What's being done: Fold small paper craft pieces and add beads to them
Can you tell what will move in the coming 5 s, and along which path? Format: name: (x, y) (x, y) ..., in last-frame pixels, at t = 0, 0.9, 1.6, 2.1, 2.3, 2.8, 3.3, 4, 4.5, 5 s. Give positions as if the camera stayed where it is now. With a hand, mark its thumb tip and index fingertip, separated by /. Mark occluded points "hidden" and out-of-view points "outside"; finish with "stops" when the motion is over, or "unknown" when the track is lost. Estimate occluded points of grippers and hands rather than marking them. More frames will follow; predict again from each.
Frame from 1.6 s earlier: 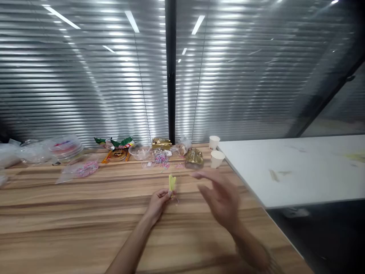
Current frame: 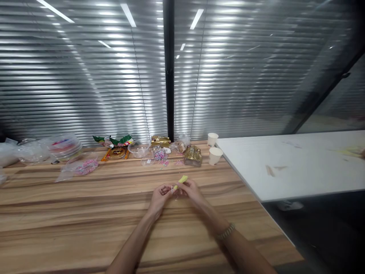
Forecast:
yellow folded paper strips: (181, 181) (180, 185) (177, 186) (174, 190) (173, 189) (177, 182) (170, 194) (185, 181) (181, 179) (177, 185)
left hand: (175, 190)/(174, 189) (174, 188)/(175, 186) (172, 187)/(171, 187) (173, 190)/(172, 188) (173, 189)/(171, 186) (177, 191)/(178, 194) (170, 185)/(168, 192) (177, 193)/(179, 195) (174, 188)/(171, 189) (174, 189)/(172, 186)
right hand: (177, 183)/(178, 188) (177, 186)/(179, 187) (178, 185)/(176, 183) (175, 193)/(175, 194) (176, 194)/(175, 192) (180, 184)/(177, 188) (174, 196)/(172, 198) (183, 179)/(181, 180) (182, 181)/(182, 179) (175, 189)/(173, 192)

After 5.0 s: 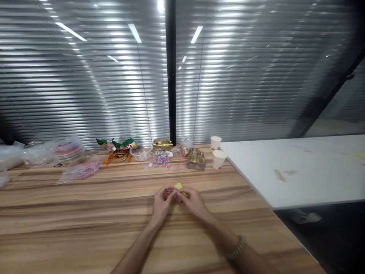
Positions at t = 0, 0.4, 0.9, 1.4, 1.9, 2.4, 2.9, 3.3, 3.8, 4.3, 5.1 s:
yellow folded paper strips: (180, 187) (181, 187) (184, 181) (179, 185) (174, 196) (176, 197) (175, 198) (176, 192) (182, 187) (176, 195) (172, 188)
left hand: (176, 191)/(174, 189) (179, 194)/(177, 189) (178, 198)/(179, 198) (171, 192)/(172, 191) (178, 198)/(177, 192) (181, 201)/(181, 195) (180, 203)/(180, 196) (178, 196)/(180, 204) (183, 202)/(187, 201) (174, 191)/(176, 194) (168, 180)/(170, 175)
right hand: (178, 192)/(175, 195) (180, 192)/(177, 193) (182, 188)/(177, 187) (181, 188)/(178, 189) (176, 197)/(171, 200) (179, 200)/(173, 202) (178, 200)/(173, 205) (178, 191)/(178, 200) (183, 186)/(185, 192) (179, 195)/(177, 199) (177, 190)/(174, 194)

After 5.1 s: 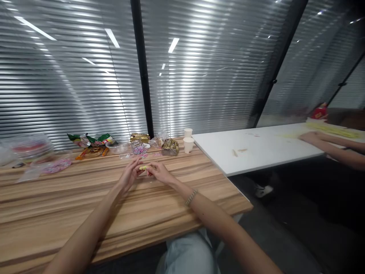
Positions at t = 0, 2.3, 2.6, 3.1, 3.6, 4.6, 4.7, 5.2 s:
beige folded paper strips: (236, 153) hidden (170, 161) (143, 171) (148, 176) hidden hidden (153, 163)
left hand: (140, 162)/(142, 158) (77, 185)/(78, 183) (139, 170)/(141, 167) (140, 167)/(142, 167) (146, 171)/(146, 168) (146, 170)/(146, 170) (147, 170)/(147, 169) (144, 157)/(146, 156)
right hand: (146, 166)/(145, 171) (232, 155)/(229, 154) (172, 163)/(171, 162) (143, 175)/(144, 166) (149, 167)/(148, 171) (146, 171)/(142, 177) (146, 172)/(141, 176) (155, 165)/(153, 170)

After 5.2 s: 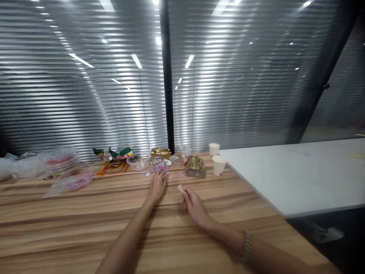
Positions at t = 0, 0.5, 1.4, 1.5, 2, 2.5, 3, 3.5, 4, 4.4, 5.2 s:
beige folded paper strips: (181, 190) (183, 187) (186, 191) (187, 191) (189, 188) (179, 193) (179, 197) (183, 190) (182, 195) (177, 198) (181, 196)
left hand: (167, 177)/(169, 175) (166, 175)/(167, 178) (179, 194)/(178, 198) (181, 195)/(179, 200) (182, 199)/(186, 204) (177, 193)/(177, 186) (181, 198)/(184, 195) (181, 195)/(184, 200) (180, 192)/(180, 202) (177, 191)/(176, 199) (180, 194)/(181, 194)
right hand: (183, 191)/(180, 196) (184, 189)/(180, 188) (180, 194)/(180, 197) (182, 194)/(181, 196) (186, 190)/(186, 193) (182, 196)/(176, 192) (182, 198)/(178, 198) (186, 190)/(183, 196) (186, 190)/(185, 197) (181, 200)/(182, 203) (182, 199)/(180, 200)

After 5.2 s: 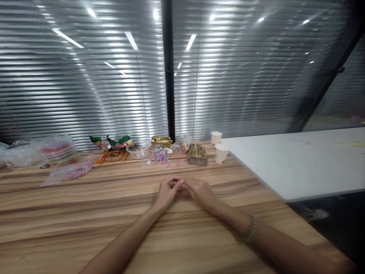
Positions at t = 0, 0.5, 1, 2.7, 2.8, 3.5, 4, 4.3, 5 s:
right hand: (184, 186)/(182, 186) (184, 185)/(184, 183) (187, 176)/(186, 182) (184, 176)/(187, 186) (184, 176)/(186, 187) (184, 176)/(188, 188) (185, 177)/(188, 190) stops

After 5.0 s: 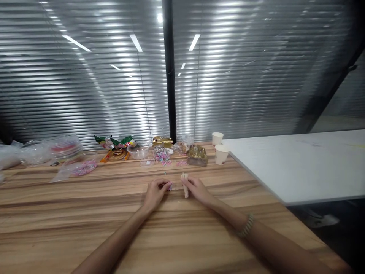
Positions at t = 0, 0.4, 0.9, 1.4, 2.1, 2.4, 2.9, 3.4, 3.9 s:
left hand: (171, 182)/(173, 187) (172, 183)/(173, 186) (175, 187)/(176, 189) stops
right hand: (182, 178)/(186, 191) (182, 179)/(185, 190) (181, 180)/(185, 192) (180, 182)/(183, 192) (179, 183)/(181, 192) stops

